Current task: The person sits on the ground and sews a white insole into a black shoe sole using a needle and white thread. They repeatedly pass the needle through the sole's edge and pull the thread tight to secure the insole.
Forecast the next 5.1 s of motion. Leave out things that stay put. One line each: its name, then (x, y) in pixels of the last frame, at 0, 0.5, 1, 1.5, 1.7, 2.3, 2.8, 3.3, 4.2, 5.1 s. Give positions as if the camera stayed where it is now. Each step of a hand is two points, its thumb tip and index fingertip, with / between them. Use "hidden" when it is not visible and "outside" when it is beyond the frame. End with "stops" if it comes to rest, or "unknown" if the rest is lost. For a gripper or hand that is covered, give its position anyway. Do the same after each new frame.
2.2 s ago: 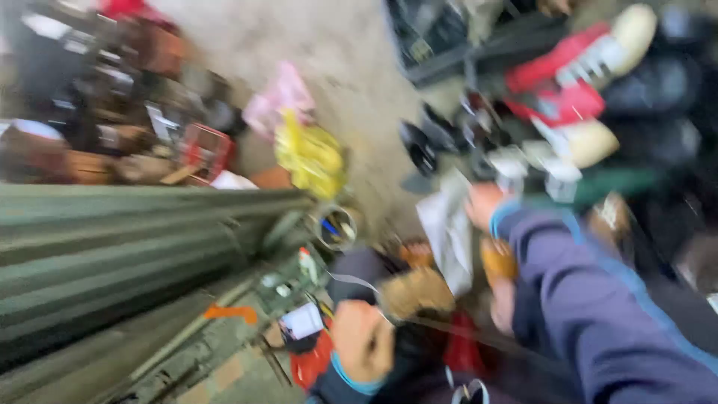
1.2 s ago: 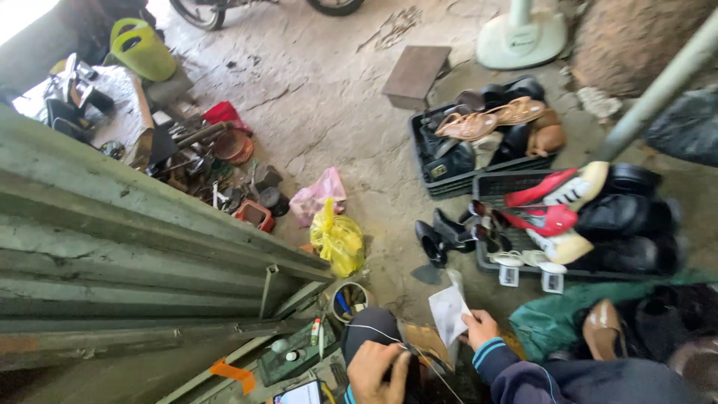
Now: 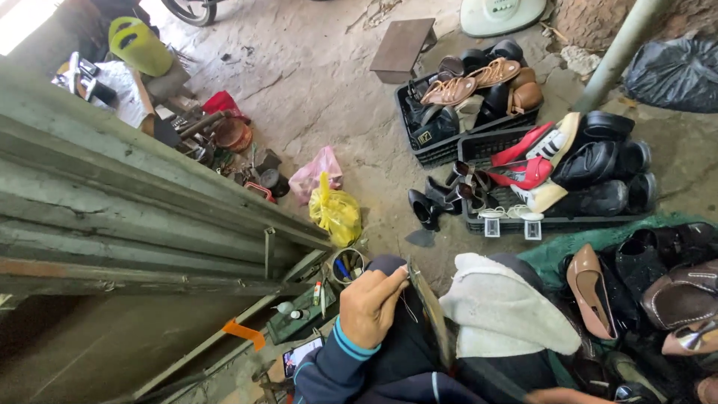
black shoe sole with white stitching: (431, 314) (446, 312) (432, 312) (432, 298) (433, 301) (438, 317) (440, 310) (435, 309) (442, 302) (441, 306)
sewing awl needle: hidden (439, 283) (420, 277) (424, 271) (427, 271) (416, 274) (389, 288) (409, 277) (420, 294) hidden
white thread: (408, 311) (413, 293) (416, 278) (419, 265) (419, 266) (421, 265) (411, 278) (420, 269) (427, 277) (433, 274)
left hand: (402, 283)/(404, 270) (432, 287)/(438, 276) (416, 283)/(419, 276) (412, 277)/(422, 273) (413, 279)/(424, 274) (427, 274)/(396, 283) (398, 289)/(371, 305) (409, 279)/(400, 292) (423, 284)/(410, 300) (426, 285)/(427, 286)

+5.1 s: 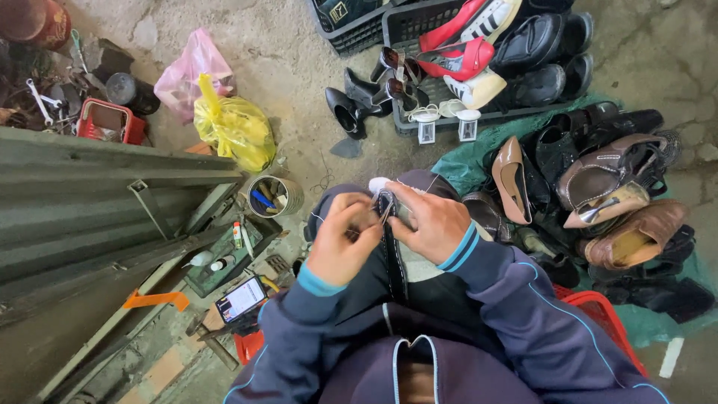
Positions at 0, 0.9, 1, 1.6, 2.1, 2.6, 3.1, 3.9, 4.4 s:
black shoe sole with white stitching: (394, 247) (388, 247) (388, 244) (390, 244) (389, 244) (392, 255) (412, 279) (528, 230) (527, 224)
sewing awl needle: hidden (376, 242) (378, 234) (381, 236) (384, 235) hidden hidden (386, 212) (437, 207)
white thread: (381, 213) (366, 219) (373, 217) (399, 217) (394, 220) (376, 221) (355, 214) (330, 234) (402, 200)
left hand: (375, 227)/(375, 228) (370, 228)/(366, 206) (376, 222)/(376, 210) (378, 221)/(381, 215) (378, 223)/(382, 215) (374, 228)/(373, 208) (358, 224)/(346, 253) (370, 247)/(377, 221) (412, 234)/(427, 217)
right hand: (392, 222)/(385, 183) (414, 206)/(407, 185) (395, 213)/(390, 195) (423, 238)/(425, 250) (392, 228)/(396, 217) (395, 230)/(400, 225) (440, 245)/(420, 215) (475, 225)/(473, 235) (479, 222)/(475, 208)

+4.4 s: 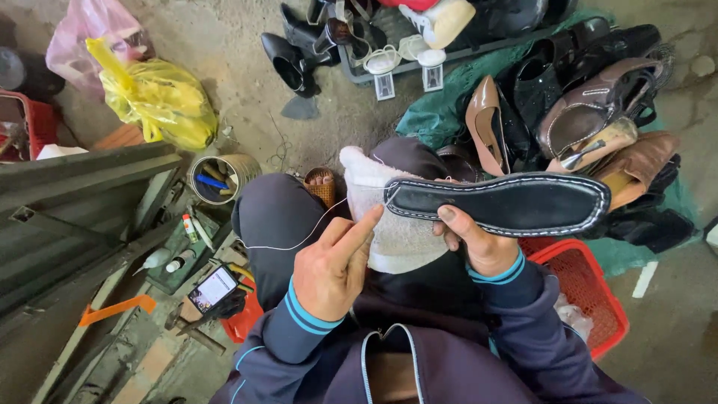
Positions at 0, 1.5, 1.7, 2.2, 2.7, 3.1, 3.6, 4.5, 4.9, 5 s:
black shoe sole with white stitching: (497, 204) (461, 264) (436, 268) (422, 269) (375, 295) (366, 290) (363, 286) (363, 285) stops
sewing awl needle: (389, 200) (382, 196) (383, 194) (390, 188) (358, 222) (336, 217) (334, 217) (262, 249) (283, 243) (284, 243)
white thread: (294, 245) (294, 245) (294, 245) (294, 245) (434, 206) (351, 234) (349, 214) (313, 229) (320, 211) (321, 211)
left hand: (363, 236)/(378, 214) (353, 227)/(374, 206) (344, 221)/(374, 199) (352, 206)/(381, 191) (335, 234)/(347, 223) (317, 235)/(328, 220) (325, 227)/(330, 219) (290, 252)/(248, 272) (301, 232)/(294, 244) (304, 231)/(299, 236)
right hand: (442, 207)/(438, 188) (416, 233)/(422, 207) (405, 234)/(408, 215) (404, 240)/(395, 215) (451, 197)/(457, 191) (365, 249)/(367, 249) (363, 225)/(348, 211) (362, 228)/(342, 210) (408, 265)/(390, 244) (404, 259)/(391, 232)

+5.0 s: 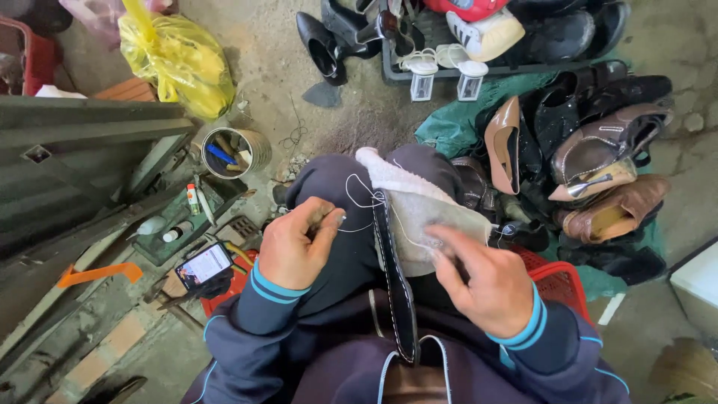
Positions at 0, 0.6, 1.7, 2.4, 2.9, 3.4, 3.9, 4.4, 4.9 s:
black shoe sole with white stitching: (395, 275) (395, 276) (396, 283) (389, 281) (387, 277) (392, 273) (397, 270) (405, 273) (480, 295)
sewing awl needle: (317, 227) (382, 292) hidden (353, 243) (363, 249) (383, 242) (386, 234) (388, 252) hidden
white thread: (358, 200) (368, 226) (329, 237) (358, 211) (458, 202) (423, 191) (458, 205) (312, 220) (308, 224)
left hand: (340, 217)/(334, 221) (377, 249)/(365, 268) (258, 280)/(273, 275) (342, 222)/(338, 207) (359, 224)/(351, 192) (365, 218)/(372, 215) (370, 216)/(376, 209) (367, 246)/(378, 215) (406, 226)/(404, 204)
right hand: (438, 258)/(430, 231) (393, 234)/(390, 185) (385, 240)/(394, 196) (404, 225)/(401, 209) (504, 203)/(506, 210) (478, 213)/(471, 230) (482, 237)/(474, 248) (442, 324)/(436, 278) (550, 312)/(529, 274)

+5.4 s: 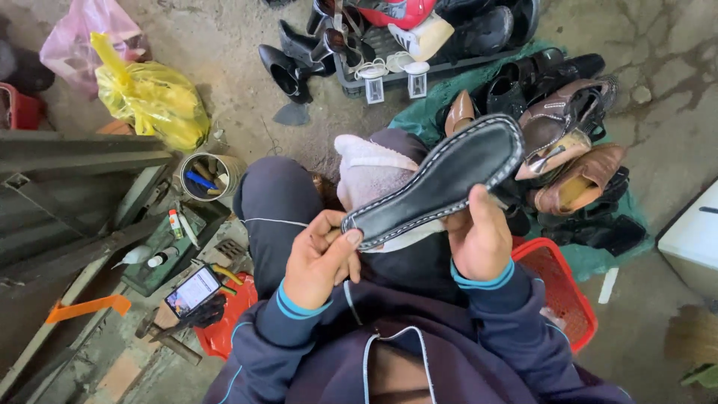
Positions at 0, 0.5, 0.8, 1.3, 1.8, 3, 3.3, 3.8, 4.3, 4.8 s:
black shoe sole with white stitching: (438, 185) (472, 194) (488, 185) (491, 184) (497, 186) (492, 243) (476, 258) (452, 264) (439, 272) (367, 294)
sewing awl needle: hidden hidden hidden (353, 202) (394, 208) (397, 209) (397, 209) (398, 203) (399, 202) (346, 222)
white thread: (278, 221) (286, 226) (362, 219) (359, 226) (322, 211) (322, 211) (322, 211) (322, 211) (322, 211) (345, 216)
left hand: (355, 234)/(358, 224) (363, 239)/(369, 232) (351, 228)/(356, 219) (338, 232)/(344, 202) (369, 239)/(384, 217) (366, 236)/(389, 213) (365, 232)/(387, 213) (363, 221)/(392, 206) (368, 222)/(398, 209) (331, 228)/(339, 222)
right hand: (476, 205)/(456, 193) (422, 202)/(415, 189) (435, 188)/(434, 174) (440, 192)/(442, 172) (442, 193)/(446, 174) (425, 227)/(435, 205) (420, 235)/(429, 210) (415, 237)/(419, 211) (405, 241)/(407, 219) (394, 234)/(371, 222)

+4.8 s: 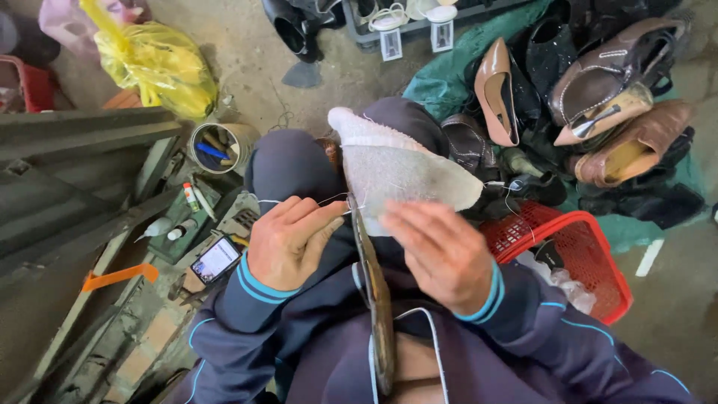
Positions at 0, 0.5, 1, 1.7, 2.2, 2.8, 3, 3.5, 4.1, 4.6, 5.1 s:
black shoe sole with white stitching: (374, 290) (355, 294) (351, 268) (352, 248) (357, 260) (368, 269) (377, 265) (382, 264) (380, 240) (362, 244) (351, 250)
sewing awl needle: (352, 210) (330, 216) (330, 196) (336, 176) (327, 190) (251, 212) (278, 219) (331, 226) (343, 247) (321, 259) (328, 222)
white thread: (353, 200) (342, 201) (353, 191) (359, 179) (347, 182) (320, 210) (329, 203) (347, 175) (349, 188) (334, 199) (335, 180)
left hand: (335, 217)/(345, 210) (314, 220)/(321, 215) (317, 202)/(323, 198) (324, 182)/(332, 179) (329, 190)/(306, 204) (284, 219)/(239, 232) (305, 227)/(262, 237) (319, 207)/(323, 189) (331, 232)/(326, 235) (311, 233)/(296, 261) (313, 198)/(308, 209)
right hand: (403, 230)/(376, 217) (349, 205)/(348, 208) (359, 199)/(343, 194) (363, 190)/(333, 150) (366, 192)/(333, 178) (371, 193)/(344, 180) (387, 211)/(377, 205) (409, 337)/(406, 244) (413, 263)/(395, 245) (368, 279)/(361, 252) (421, 234)/(423, 204)

